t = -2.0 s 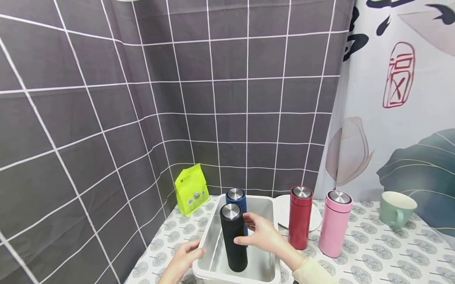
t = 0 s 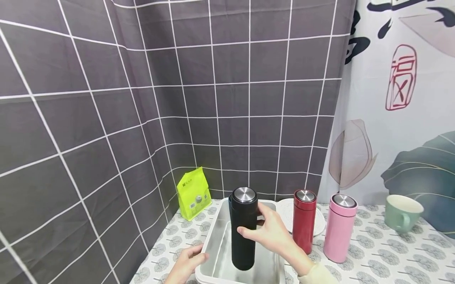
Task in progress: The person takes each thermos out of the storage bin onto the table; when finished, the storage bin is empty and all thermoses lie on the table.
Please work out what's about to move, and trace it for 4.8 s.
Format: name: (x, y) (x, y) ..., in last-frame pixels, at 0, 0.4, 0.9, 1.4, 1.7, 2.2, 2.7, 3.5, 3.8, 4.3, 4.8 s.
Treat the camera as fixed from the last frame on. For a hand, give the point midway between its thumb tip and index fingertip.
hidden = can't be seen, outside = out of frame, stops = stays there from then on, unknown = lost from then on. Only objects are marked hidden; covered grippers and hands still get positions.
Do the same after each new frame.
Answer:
black thermos: (244, 227) (248, 223) (255, 220) (260, 217) (264, 212) (275, 209) (291, 210) (313, 214) (314, 220) (321, 230) (331, 233)
right hand: (244, 221) (248, 214) (256, 210) (260, 206) (266, 203) (277, 199) (294, 201) (317, 205) (317, 211) (322, 220) (334, 224)

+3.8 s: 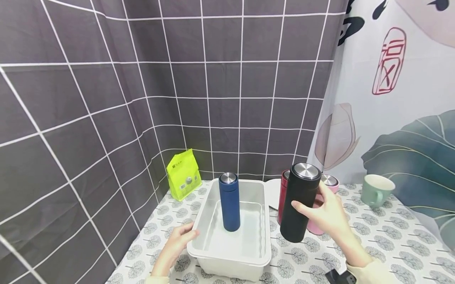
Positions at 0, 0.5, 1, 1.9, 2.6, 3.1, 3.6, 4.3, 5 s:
black thermos: (299, 201) (305, 209) (313, 211) (329, 216) (343, 217) (351, 215) (353, 208) stops
right hand: (303, 193) (307, 200) (317, 204) (333, 210) (347, 212) (358, 211) (361, 206) (365, 205) (372, 217)

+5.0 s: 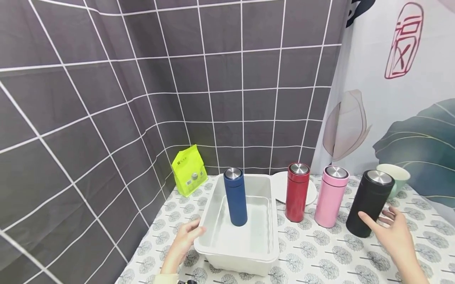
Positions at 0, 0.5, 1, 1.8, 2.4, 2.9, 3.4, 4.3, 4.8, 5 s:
right hand: (386, 210) (382, 212) (376, 210) (349, 200) (324, 196) (304, 185) (285, 180) (264, 173) (255, 172) (251, 176)

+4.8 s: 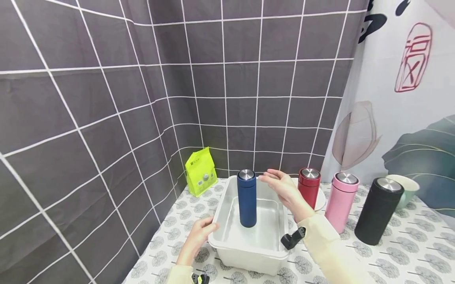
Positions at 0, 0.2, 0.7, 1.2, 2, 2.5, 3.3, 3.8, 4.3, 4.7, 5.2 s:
blue thermos: (247, 199) (247, 199) (247, 199) (247, 199) (248, 200) (250, 194) (249, 181) (259, 174) (274, 166) (284, 163) (303, 169)
right hand: (267, 174) (263, 177) (257, 184) (254, 189) (249, 195) (251, 191) (252, 176) (264, 167) (280, 160) (291, 156) (311, 160)

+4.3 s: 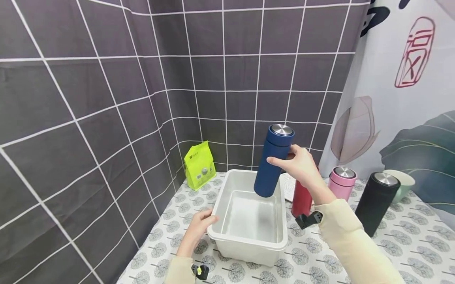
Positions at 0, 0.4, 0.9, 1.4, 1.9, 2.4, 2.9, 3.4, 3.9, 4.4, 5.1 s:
blue thermos: (273, 161) (283, 158) (303, 164) (315, 171) (323, 177) (333, 184) (343, 194) (359, 205) (378, 209) (395, 217) (410, 219)
right hand: (279, 155) (291, 151) (310, 155) (325, 163) (331, 170) (340, 178) (350, 191) (368, 202) (387, 202) (407, 205) (428, 213)

